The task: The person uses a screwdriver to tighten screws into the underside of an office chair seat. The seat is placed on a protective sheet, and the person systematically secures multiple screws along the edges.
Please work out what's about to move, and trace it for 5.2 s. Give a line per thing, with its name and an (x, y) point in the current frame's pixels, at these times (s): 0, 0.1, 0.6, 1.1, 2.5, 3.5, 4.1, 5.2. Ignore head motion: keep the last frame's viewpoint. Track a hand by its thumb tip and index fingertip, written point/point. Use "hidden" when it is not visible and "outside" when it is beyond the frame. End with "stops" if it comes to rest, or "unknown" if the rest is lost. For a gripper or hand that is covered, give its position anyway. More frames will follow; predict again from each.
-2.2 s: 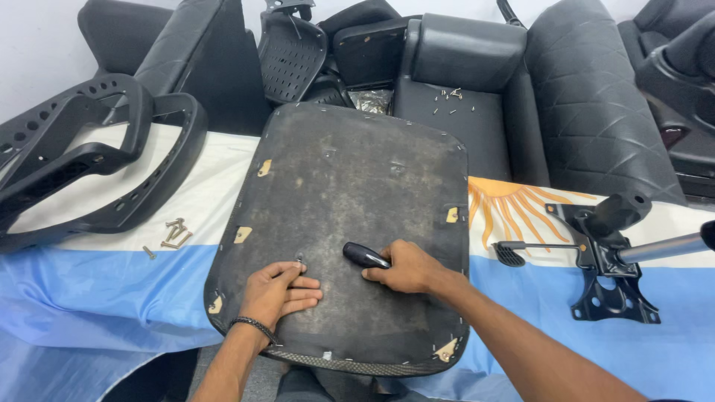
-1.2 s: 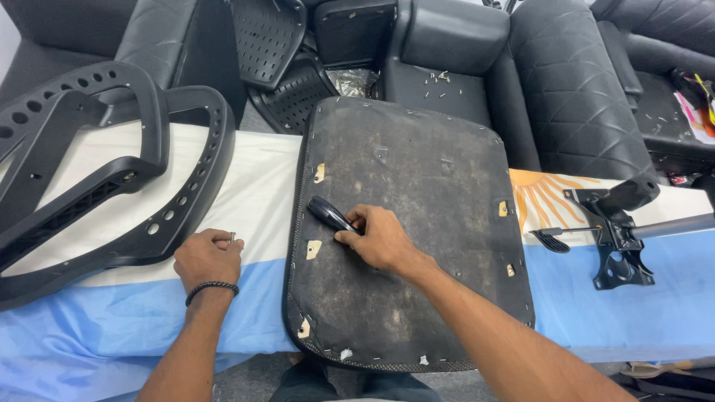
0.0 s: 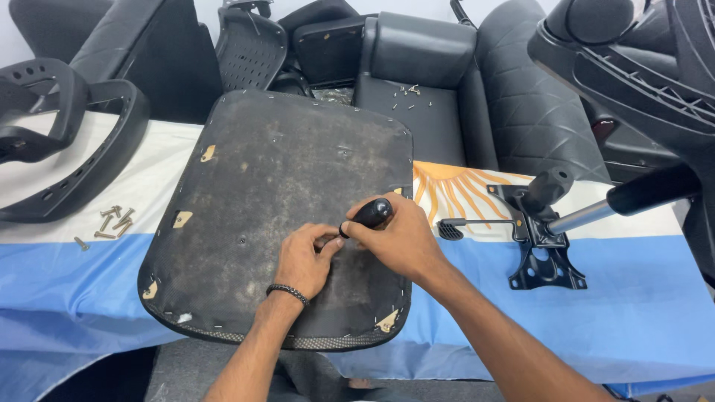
black-handled screwdriver: (366, 218) (366, 221) (383, 224) (378, 233) (382, 265) (380, 262) (381, 263) (367, 263)
small metal screw: (336, 238) (335, 239) hidden hidden (338, 283) stops
left hand: (340, 241)/(340, 234) (341, 242)/(341, 234) (342, 264)/(341, 251) (328, 276)/(330, 261) (333, 290)/(336, 277) (333, 290)/(336, 279) (336, 292)/(335, 280) (335, 296)/(336, 281)
right hand: (347, 227)/(354, 220) (343, 231)/(354, 225) (373, 228)/(372, 234) (373, 233)/(381, 239) (381, 262)/(388, 268) (380, 267)/(383, 262) (379, 272)/(381, 264) (369, 277)/(373, 265)

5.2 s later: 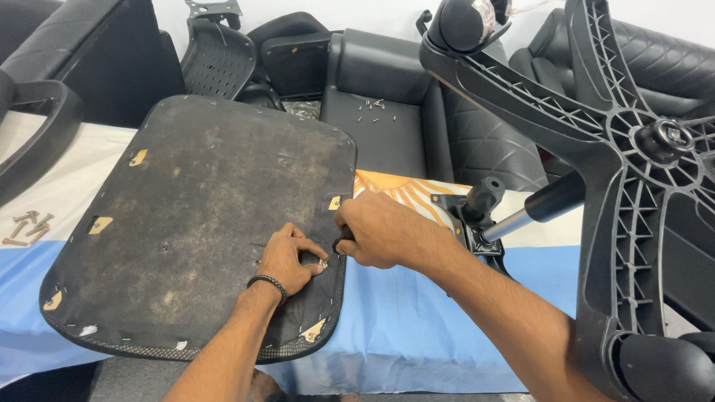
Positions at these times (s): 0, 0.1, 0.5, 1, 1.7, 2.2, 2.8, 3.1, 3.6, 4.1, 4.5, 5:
right hand: (344, 249)/(352, 240) (346, 249)/(350, 240) (348, 247)/(349, 241) (337, 226)/(363, 227) (341, 247)/(338, 232) (331, 233)/(348, 220) (330, 241)/(345, 220) (333, 229)/(359, 222) (336, 236)/(353, 225) (342, 237)/(356, 226) (330, 232)/(358, 222) (342, 234)/(359, 222)

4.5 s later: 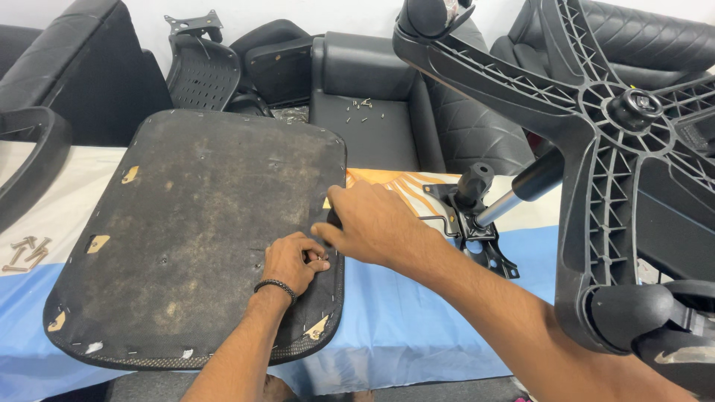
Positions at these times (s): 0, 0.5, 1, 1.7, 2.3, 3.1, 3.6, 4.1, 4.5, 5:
right hand: (323, 231)/(350, 218) (335, 231)/(351, 218) (333, 230)/(346, 212) (323, 229)/(348, 213) (330, 238)/(336, 213) (329, 226)/(347, 212) (331, 234)/(337, 214) (342, 236)/(333, 213) (338, 233)/(342, 210) (342, 235)/(333, 208)

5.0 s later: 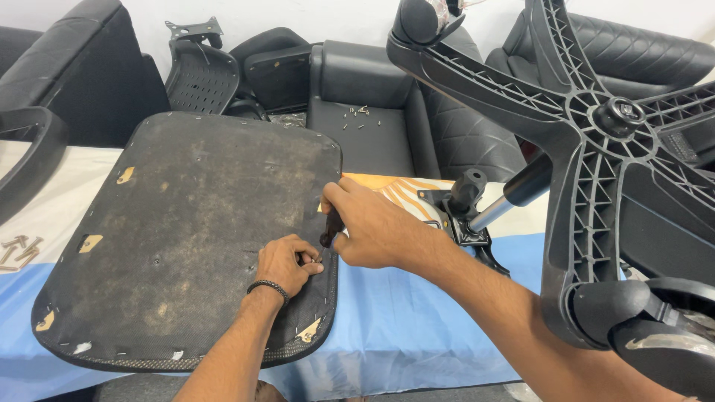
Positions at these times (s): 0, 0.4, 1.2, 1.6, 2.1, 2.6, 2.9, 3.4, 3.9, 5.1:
right hand: (337, 237)/(329, 211) (329, 235)/(335, 209) (322, 224)/(341, 212) (326, 227)/(337, 212) (334, 235)/(340, 220) (335, 240)/(330, 223) (326, 227)/(341, 218) (323, 234)/(333, 219) (330, 236)/(331, 216) (321, 226)/(337, 209)

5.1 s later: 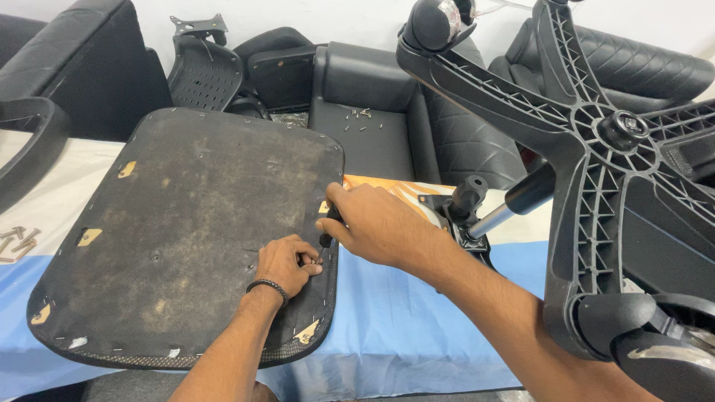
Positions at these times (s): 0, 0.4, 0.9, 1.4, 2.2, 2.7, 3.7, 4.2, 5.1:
right hand: (325, 226)/(341, 210) (325, 230)/(340, 206) (318, 230)/(321, 205) (318, 234)/(339, 218) (333, 237)/(334, 218) (326, 243)/(344, 223) (324, 233)/(345, 218) (329, 231)/(341, 217) (334, 245)/(335, 228)

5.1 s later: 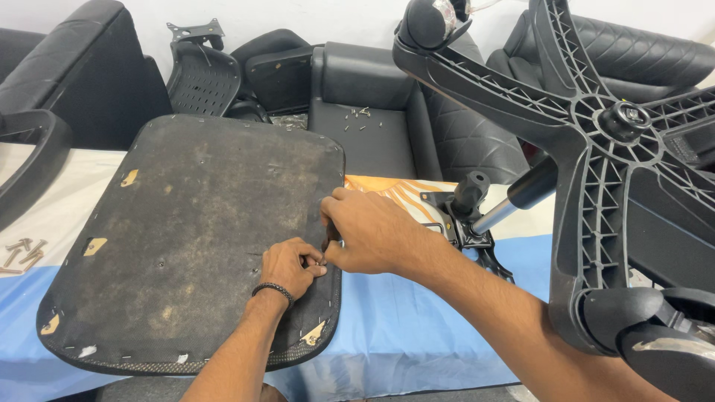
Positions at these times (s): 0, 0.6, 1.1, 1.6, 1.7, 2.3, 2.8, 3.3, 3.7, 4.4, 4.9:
right hand: (335, 245)/(336, 228) (336, 240)/(335, 214) (322, 235)/(345, 212) (330, 236)/(330, 214) (315, 229)/(330, 214) (321, 234)/(347, 215) (323, 232)/(349, 221) (327, 230)/(348, 219) (318, 230)/(344, 216) (336, 235)/(342, 217) (332, 235)/(349, 218)

